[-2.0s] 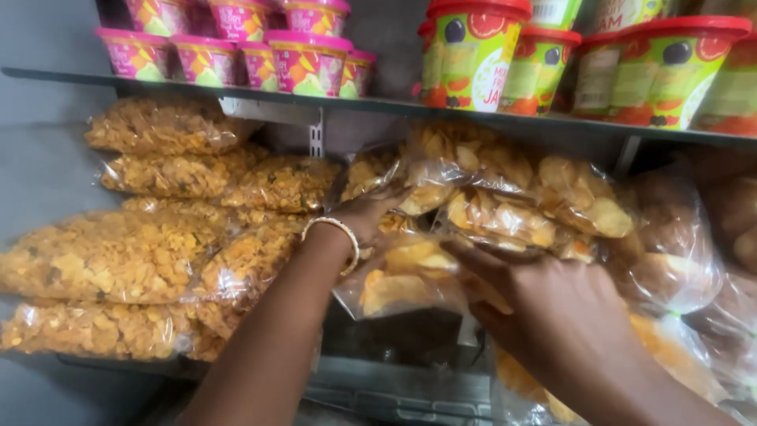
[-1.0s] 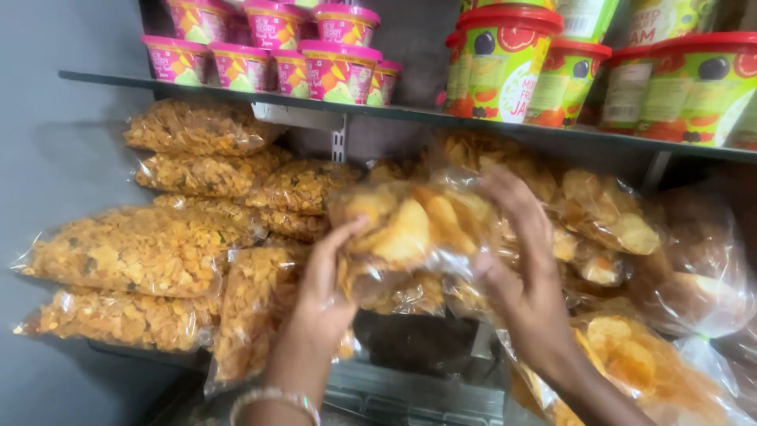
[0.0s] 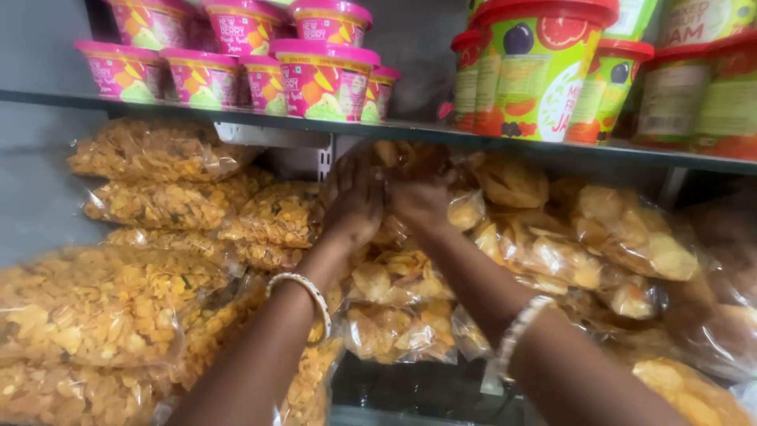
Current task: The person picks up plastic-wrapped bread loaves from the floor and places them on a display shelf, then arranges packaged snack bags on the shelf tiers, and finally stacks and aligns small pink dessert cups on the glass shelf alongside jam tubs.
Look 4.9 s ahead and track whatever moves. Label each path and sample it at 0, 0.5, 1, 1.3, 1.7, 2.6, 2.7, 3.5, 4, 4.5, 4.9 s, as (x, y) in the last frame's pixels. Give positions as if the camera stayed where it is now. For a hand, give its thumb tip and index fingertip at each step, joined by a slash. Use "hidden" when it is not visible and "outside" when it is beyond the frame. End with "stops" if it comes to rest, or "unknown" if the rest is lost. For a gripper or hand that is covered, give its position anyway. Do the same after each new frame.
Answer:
clear bag of potato chips: (686, 396) (686, 396) outside (658, 324) (641, 222) (609, 182) (621, 186) (690, 171) stops
clear bag of potato chips: hidden hidden (544, 390) (544, 390) (544, 390) (544, 390) (544, 390) (561, 360) (570, 325) (501, 166) (504, 158)
left hand: (379, 181)/(367, 153) (401, 257)/(393, 246) (573, 376)/(526, 346) (560, 258)/(517, 227) (572, 214)/(542, 176) (559, 135)/(547, 132) (576, 135)/(563, 137) (566, 355)/(531, 349) (508, 294)/(497, 313) (448, 125)/(418, 111) (485, 141)/(427, 123)
right hand: (388, 173)/(401, 162) (704, 401)/(686, 366) (673, 388)/(692, 364) (675, 360)/(719, 294) (712, 192)/(719, 190) (669, 166)/(677, 167) (717, 215)/outside (596, 351)/(622, 334) (660, 339)/(633, 325) (564, 173)/(620, 129) (559, 149)/(580, 125)

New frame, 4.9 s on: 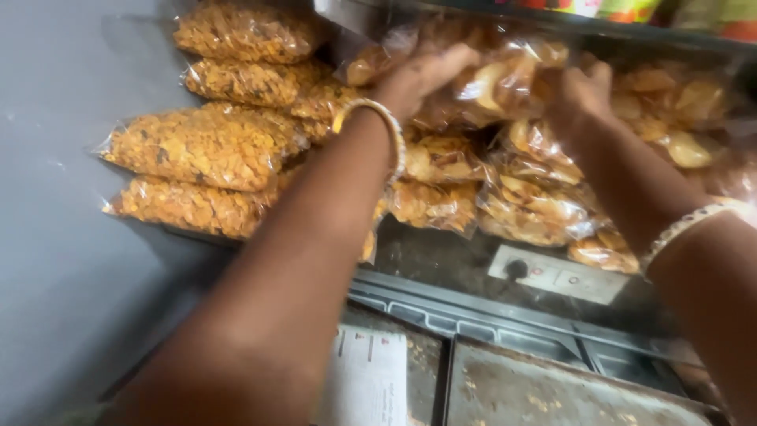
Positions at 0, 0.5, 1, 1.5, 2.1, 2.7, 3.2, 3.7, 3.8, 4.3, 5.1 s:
clear bag of potato chips: (503, 80) (505, 77) (514, 81) (514, 67) (618, 105) (615, 78) (608, 104) stops
left hand: (481, 57)/(438, 39) (441, 28)/(433, 27) (453, 41)/(435, 37) (457, 35)/(455, 56) (590, 62)/(586, 71) (548, 33)/(550, 43) (492, 268)/(493, 283) outside outside outside outside
right hand: (550, 75)/(579, 56) (523, 60)/(534, 57) (537, 45)/(543, 60) (574, 98)/(573, 85) (712, 132)/(719, 116) (654, 73)/(642, 66) (524, 341)/(540, 317) outside outside outside outside

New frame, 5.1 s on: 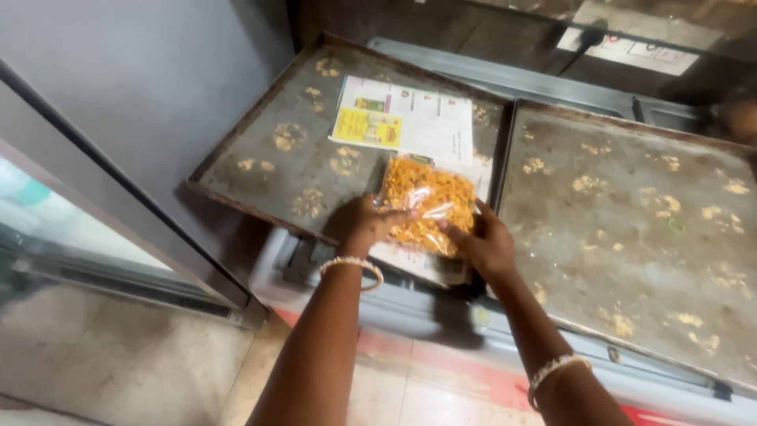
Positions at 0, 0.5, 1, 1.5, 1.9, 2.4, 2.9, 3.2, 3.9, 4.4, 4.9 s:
small clear bag of orange snack mix: (427, 205) (438, 134) outside outside outside outside outside (546, 34) (531, 43) (531, 40) (506, 40)
left hand: (419, 219)/(380, 202) (406, 149)/(399, 124) outside outside outside outside outside outside (540, 14)/outside (538, 10)/outside (570, 60)/(573, 1)
right hand: (439, 226)/(478, 202) (436, 155)/(485, 133) outside outside outside outside outside outside outside outside (595, 113)/(611, 87)

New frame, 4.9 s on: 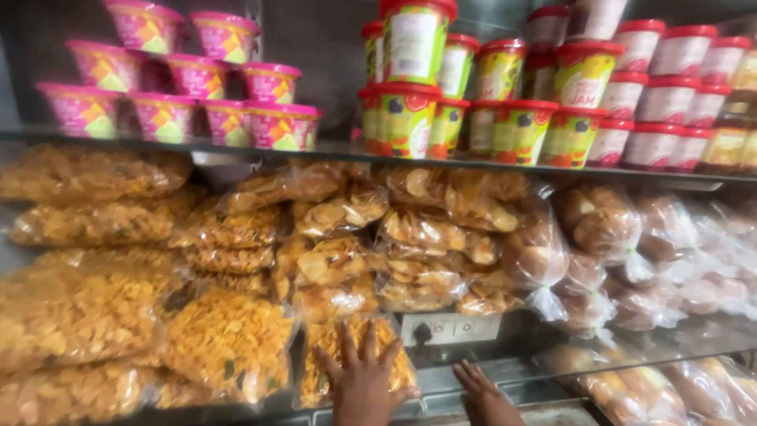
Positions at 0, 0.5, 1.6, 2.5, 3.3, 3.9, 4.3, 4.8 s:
small clear bag of orange snack mix: (351, 357) (356, 348) (297, 334) (297, 334) hidden hidden hidden hidden
left hand: (420, 395)/(395, 336) (445, 374)/(413, 331) (449, 389)/(435, 366) (679, 150)/(668, 109) (659, 120)/(676, 72) (664, 97)/(673, 49) (600, 71)/(607, 13) (468, 4)/outside
right hand: (458, 393)/(455, 365) (463, 363)/(467, 361) (575, 262)/(575, 246) (695, 147)/(714, 102) (684, 117)/(728, 74) (718, 74)/(749, 48) (610, 71)/(633, 48) (561, 46)/outside

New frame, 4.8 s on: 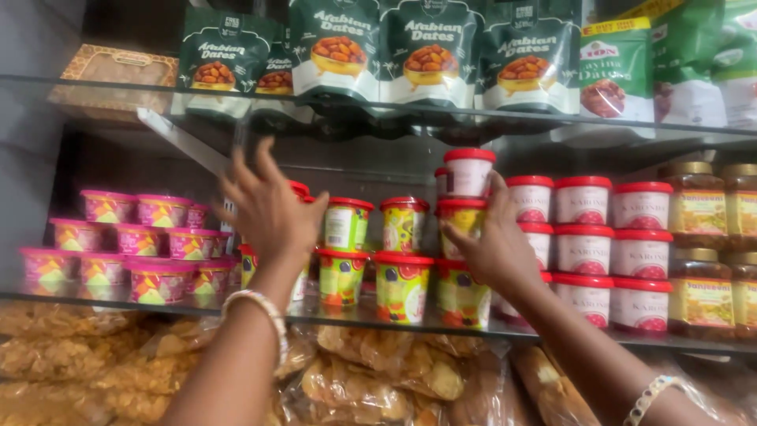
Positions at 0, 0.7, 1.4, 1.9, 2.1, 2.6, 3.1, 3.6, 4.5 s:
green jam tub with red lid: (284, 213) (284, 213) (284, 213) (284, 213) (284, 213) (341, 197) (335, 288) stops
green jam tub with red lid: (299, 215) (299, 215) (299, 215) (299, 215) (299, 215) (299, 215) (299, 215) (285, 220) (303, 230)
green jam tub with red lid: (402, 289) (386, 292) (366, 283) (364, 288) (364, 289) (379, 289) (393, 288) (392, 295) (392, 295)
left hand: (324, 198)/(274, 144) (287, 232)/(243, 168) (300, 228)/(254, 210) (285, 237)/(261, 230) (286, 231)/(261, 232) (349, 227)/(322, 212) (356, 285)/(340, 255) (328, 223)/(325, 218) (309, 236)/(263, 202)
right hand: (444, 223)/(501, 172) (353, 266)/(378, 252) (330, 255)/(339, 257) (312, 264)/(342, 251) (301, 258)/(336, 245) (309, 195)/(360, 159) (361, 270)/(401, 257) (381, 196)/(395, 186) (324, 209)/(329, 210)

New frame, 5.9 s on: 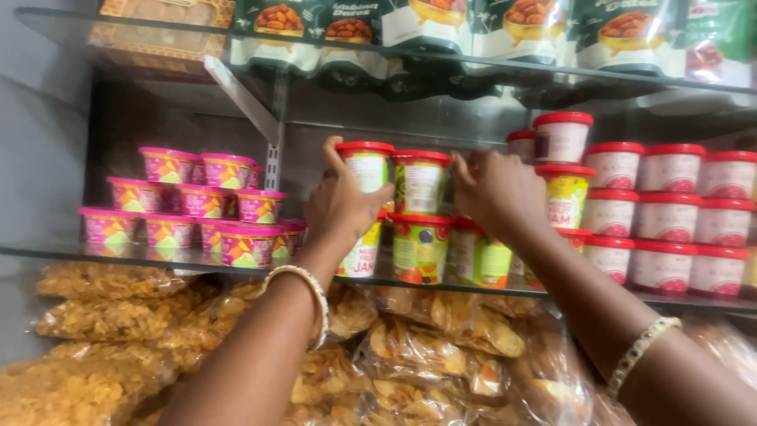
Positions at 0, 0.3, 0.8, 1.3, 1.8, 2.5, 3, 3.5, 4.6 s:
yellow-green jam tub with red lid: (480, 187) (480, 187) (480, 187) (480, 187) (482, 189) (489, 168) (485, 183) stops
left hand: (390, 186)/(335, 139) (393, 191)/(339, 138) (412, 161)/(344, 98) (456, 183)/(458, 136) (430, 174)/(410, 143) (437, 184)/(406, 140) (431, 193)/(394, 127) (425, 193)/(329, 120) (436, 164)/(407, 150)
right hand: (446, 154)/(465, 175) (461, 206)/(479, 224) (473, 210)/(472, 212) (510, 146)/(518, 155) (473, 179)/(474, 163) (470, 155)/(487, 136) (465, 173)/(481, 144) (461, 176)/(489, 134) (569, 138)/(600, 110)

